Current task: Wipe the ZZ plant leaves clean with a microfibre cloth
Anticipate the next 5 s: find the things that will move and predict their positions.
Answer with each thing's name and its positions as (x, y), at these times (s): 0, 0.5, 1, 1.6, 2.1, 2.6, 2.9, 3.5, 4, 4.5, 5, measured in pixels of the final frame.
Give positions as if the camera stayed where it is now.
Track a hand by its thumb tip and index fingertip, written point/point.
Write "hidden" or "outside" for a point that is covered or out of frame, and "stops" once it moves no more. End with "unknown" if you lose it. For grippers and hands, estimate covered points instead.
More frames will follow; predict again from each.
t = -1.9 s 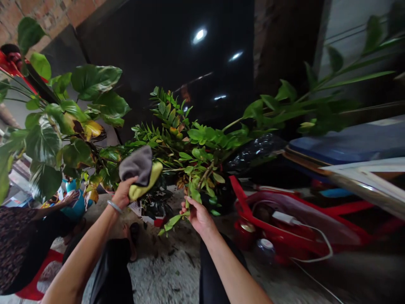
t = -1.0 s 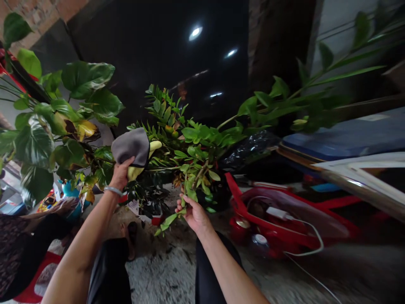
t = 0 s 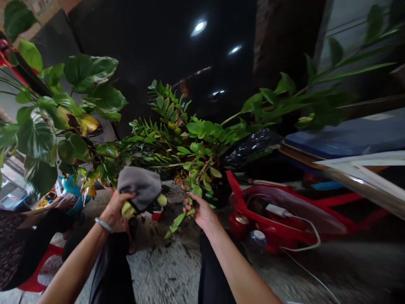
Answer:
grey and yellow microfibre cloth: (140, 189) (123, 188) (122, 206) (129, 196) (127, 169) (145, 178) (141, 183) (142, 205) (157, 268) (153, 252) (115, 211)
left hand: (137, 195)/(134, 188) (120, 194)/(117, 189) (118, 212)/(115, 206) (121, 204)/(117, 197) (127, 176)/(123, 170) (140, 184)/(136, 176) (142, 189)/(137, 183) (139, 211)/(135, 206) (154, 275)/(150, 264) (148, 252)/(148, 246) (105, 207)/(106, 204)
right hand: (188, 194)/(188, 195) (181, 195)/(183, 195) (182, 195)/(183, 195) (183, 195)/(184, 195) (184, 193)/(183, 194) (182, 193)/(182, 194) (180, 195)/(179, 196) (180, 196)/(180, 197) (186, 194)/(183, 198) (188, 192)/(185, 196) (179, 193)/(179, 194)

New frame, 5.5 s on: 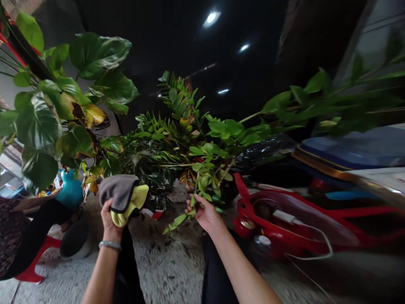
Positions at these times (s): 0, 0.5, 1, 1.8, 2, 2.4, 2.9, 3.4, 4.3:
grey and yellow microfibre cloth: (123, 198) (131, 205) (136, 183) (146, 145) (153, 182) (142, 160) (121, 165) (116, 172) (136, 184)
left hand: (115, 198)/(116, 193) (122, 201)/(124, 197) unknown

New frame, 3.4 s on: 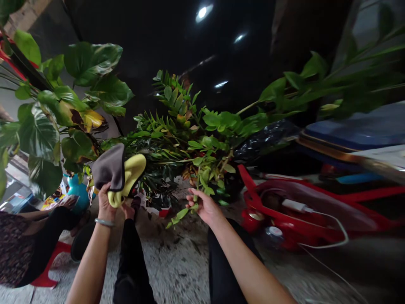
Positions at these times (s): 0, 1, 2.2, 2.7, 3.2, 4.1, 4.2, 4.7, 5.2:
grey and yellow microfibre cloth: (118, 173) (138, 184) (151, 148) (145, 155) (123, 161) (123, 179) (122, 174) (129, 168) (148, 158)
left hand: (114, 183)/(111, 181) (125, 181)/(134, 176) (149, 160)/(150, 157) (145, 163)/(147, 161) (119, 171)/(123, 166) (113, 184)/(115, 179) (112, 180)/(114, 175) (121, 174)/(122, 171) (145, 165)/(144, 161)

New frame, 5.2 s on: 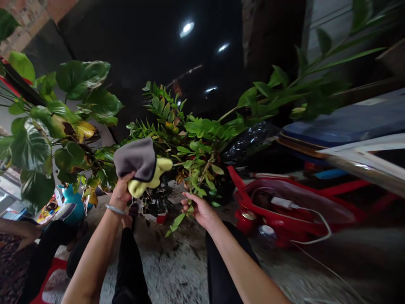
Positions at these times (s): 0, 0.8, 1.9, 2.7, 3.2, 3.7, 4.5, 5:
grey and yellow microfibre cloth: (140, 165) (148, 200) (151, 204) (116, 184) (112, 188) (115, 184) (155, 200) (150, 180)
left hand: (137, 172)/(136, 169) (139, 183)/(149, 185) (149, 195)/(149, 193) (116, 192)/(118, 190) (108, 194)/(109, 193) (106, 190)/(106, 188) (150, 194)/(153, 193) (150, 178)/(151, 178)

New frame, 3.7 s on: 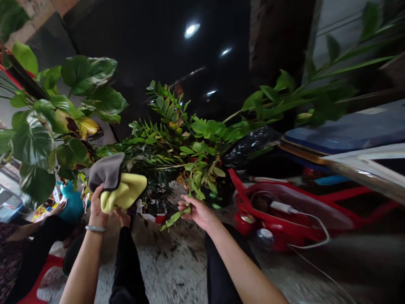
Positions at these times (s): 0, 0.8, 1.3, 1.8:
grey and yellow microfibre cloth: (116, 182) (156, 200) (152, 179) (152, 178)
left hand: (107, 187)/(107, 185) (151, 193)/(154, 192) (152, 177)/(152, 177) (152, 179)/(152, 180)

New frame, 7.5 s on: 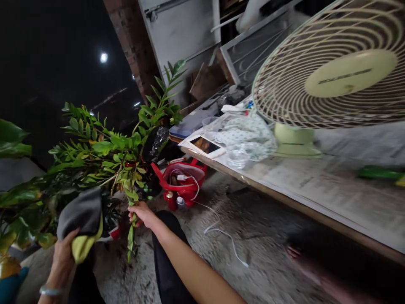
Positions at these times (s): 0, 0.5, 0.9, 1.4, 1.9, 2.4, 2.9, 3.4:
grey and yellow microfibre cloth: (82, 221) (81, 241) (80, 257) (79, 278) (85, 270) (98, 268) (101, 270) (91, 272)
right hand: (128, 210)/(128, 210) (126, 212)/(128, 213) (123, 219)/(127, 218) (99, 271)/(107, 260) (77, 281)/(89, 268) (97, 276)/(105, 255) (98, 288)/(107, 257) (90, 276)/(100, 255)

